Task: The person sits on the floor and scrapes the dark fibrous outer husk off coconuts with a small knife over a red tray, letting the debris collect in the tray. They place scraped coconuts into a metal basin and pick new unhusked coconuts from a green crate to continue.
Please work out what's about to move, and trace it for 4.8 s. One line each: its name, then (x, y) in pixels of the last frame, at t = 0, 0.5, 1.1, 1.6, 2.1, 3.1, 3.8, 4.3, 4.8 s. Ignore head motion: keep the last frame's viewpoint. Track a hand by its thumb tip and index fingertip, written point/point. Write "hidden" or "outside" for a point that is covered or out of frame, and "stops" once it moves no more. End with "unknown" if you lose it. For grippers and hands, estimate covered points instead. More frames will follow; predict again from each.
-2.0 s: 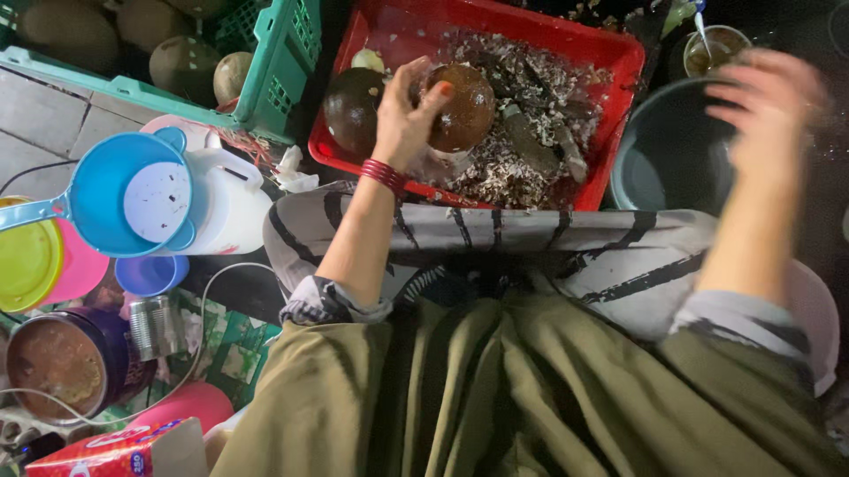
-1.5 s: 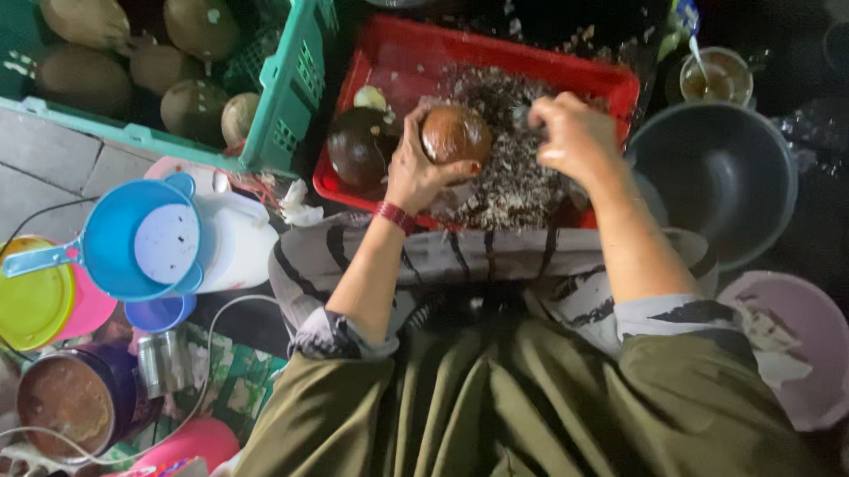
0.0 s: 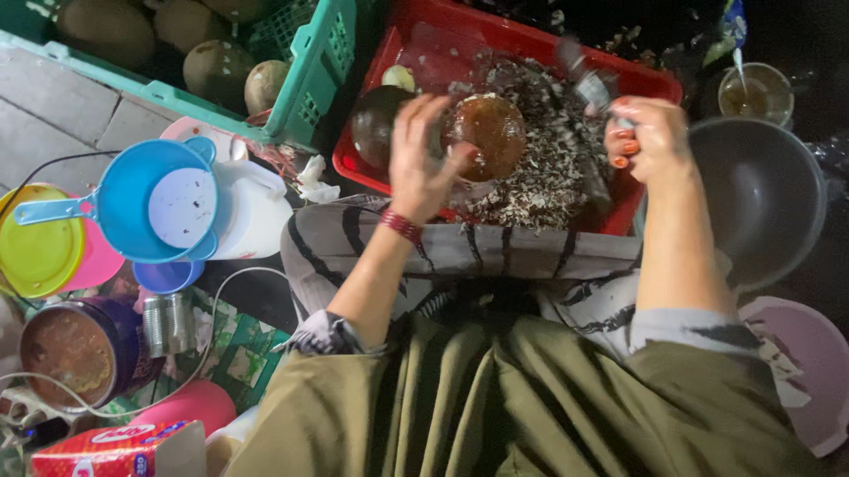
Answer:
brown coconut: (486, 136) (474, 92) (460, 68) (482, 108) (482, 141) (489, 158) stops
small metal scraping knife: (590, 86) (615, 53) (581, 105) (554, 92) hidden hidden hidden hidden hidden
left hand: (463, 148)/(441, 99) (493, 118)/(463, 46) (482, 93)/(439, 30) (455, 110)/(460, 79) (502, 178)/(458, 94) (508, 193)/(480, 124) (502, 184)/(488, 116) (502, 194)/(488, 122) (505, 185)/(496, 116)
right hand: (616, 107)/(613, 111) (634, 84)/(600, 75) (582, 112)/(568, 110) (555, 119)/(542, 97) (523, 130)/(512, 131) (510, 137)/(503, 137) (509, 145)/(505, 128) (511, 142)/(505, 144) (503, 165)/(503, 160)

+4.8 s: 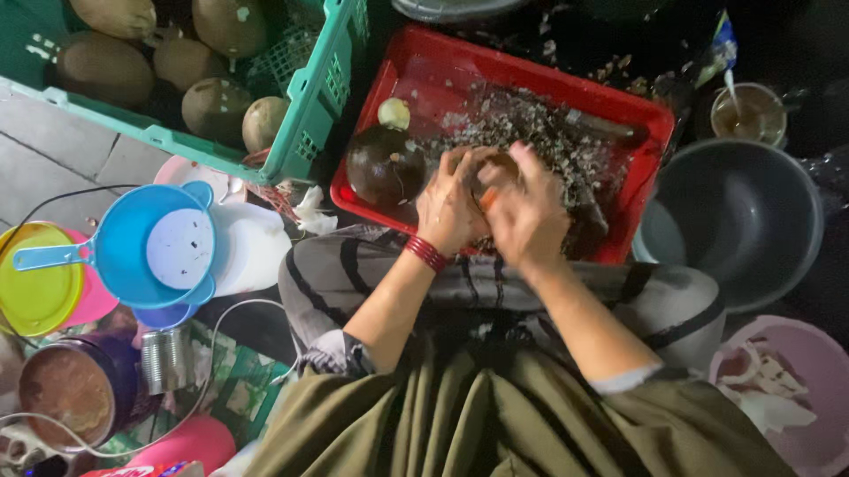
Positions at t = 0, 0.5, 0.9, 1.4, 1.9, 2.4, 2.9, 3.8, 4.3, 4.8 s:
small metal scraping knife: hidden hidden hidden hidden (517, 143) hidden hidden (525, 185) hidden hidden
right hand: (500, 191)/(500, 185) (504, 169)/(500, 158) (510, 169)/(505, 169) (520, 153)/(514, 149) (514, 160)/(507, 155) (502, 179)/(499, 171) (503, 174)/(500, 170) (528, 152)/(520, 149) (508, 162)/(505, 156) (518, 166)/(511, 161)

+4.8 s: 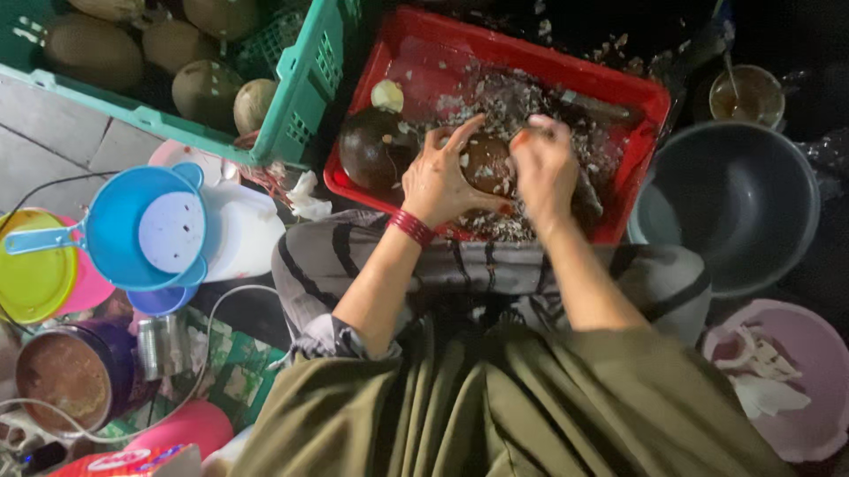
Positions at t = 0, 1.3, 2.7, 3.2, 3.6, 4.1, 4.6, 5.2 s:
small metal scraping knife: hidden (464, 169) (513, 142) (465, 159) hidden hidden hidden hidden
right hand: (513, 149)/(507, 145) (503, 163)/(503, 143) (517, 145)/(508, 142) (505, 146)/(505, 135) (503, 154)/(502, 152) (503, 143)/(498, 133) (502, 127)/(498, 129) (513, 150)/(507, 153)

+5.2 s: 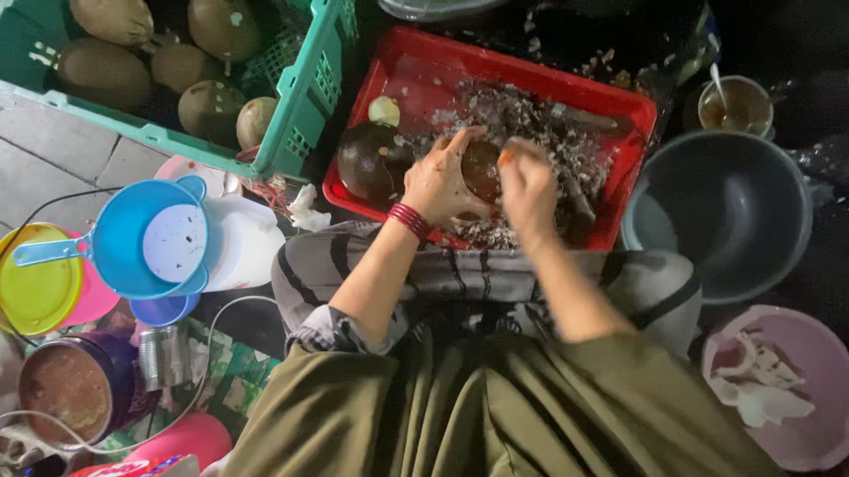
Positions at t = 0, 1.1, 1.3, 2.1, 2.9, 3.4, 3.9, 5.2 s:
small metal scraping knife: hidden (522, 195) (511, 191) (454, 174) hidden hidden hidden (492, 149)
right hand: (507, 162)/(502, 165) (523, 142)/(509, 143) (507, 166)/(503, 153) (489, 170)/(488, 159) (509, 160)/(502, 150) (498, 164)/(497, 154) (497, 160)/(494, 144) (517, 160)/(511, 146)

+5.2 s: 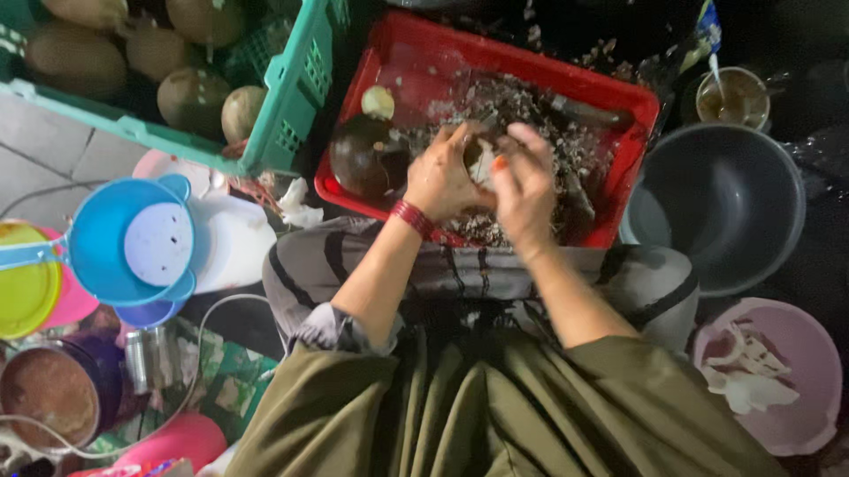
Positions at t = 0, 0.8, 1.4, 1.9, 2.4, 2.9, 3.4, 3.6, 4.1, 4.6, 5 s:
small metal scraping knife: (490, 140) (517, 125) hidden hidden hidden hidden hidden hidden hidden hidden (455, 152)
right hand: (515, 152)/(509, 137) (515, 143)/(502, 139) (517, 143)/(510, 140) (498, 152)/(495, 141) (501, 136)/(497, 157) (518, 138)/(513, 129) (494, 155)/(493, 144) (505, 139)/(501, 135) (516, 140)/(508, 139) (494, 154)/(493, 155) (486, 150)/(489, 138)

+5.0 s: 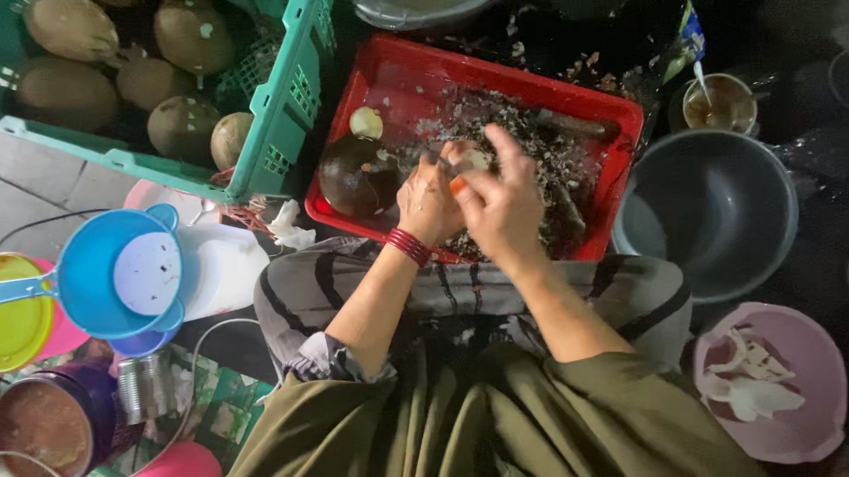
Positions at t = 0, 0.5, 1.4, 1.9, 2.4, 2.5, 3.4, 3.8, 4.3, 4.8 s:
small metal scraping knife: (444, 168) (448, 168) (454, 166) (500, 125) (459, 153) (481, 133) (451, 165) (519, 129) (471, 145) (510, 129)
left hand: (483, 209)/(466, 145) (476, 224)/(465, 145) (483, 211)/(471, 147) (478, 216)/(476, 144) (474, 205)/(465, 153) (471, 212)/(461, 145) (482, 195)/(453, 133) (483, 209)/(462, 139) (482, 192)/(465, 140) (476, 206)/(471, 141)
right hand: (475, 165)/(478, 154) (491, 159)/(481, 162) (479, 163)/(479, 155) (495, 151)/(495, 148) (485, 155)/(485, 140) (492, 151)/(495, 145) (481, 167)/(481, 155) (500, 155)/(504, 145) (487, 158)/(488, 144) (508, 145)/(506, 130)

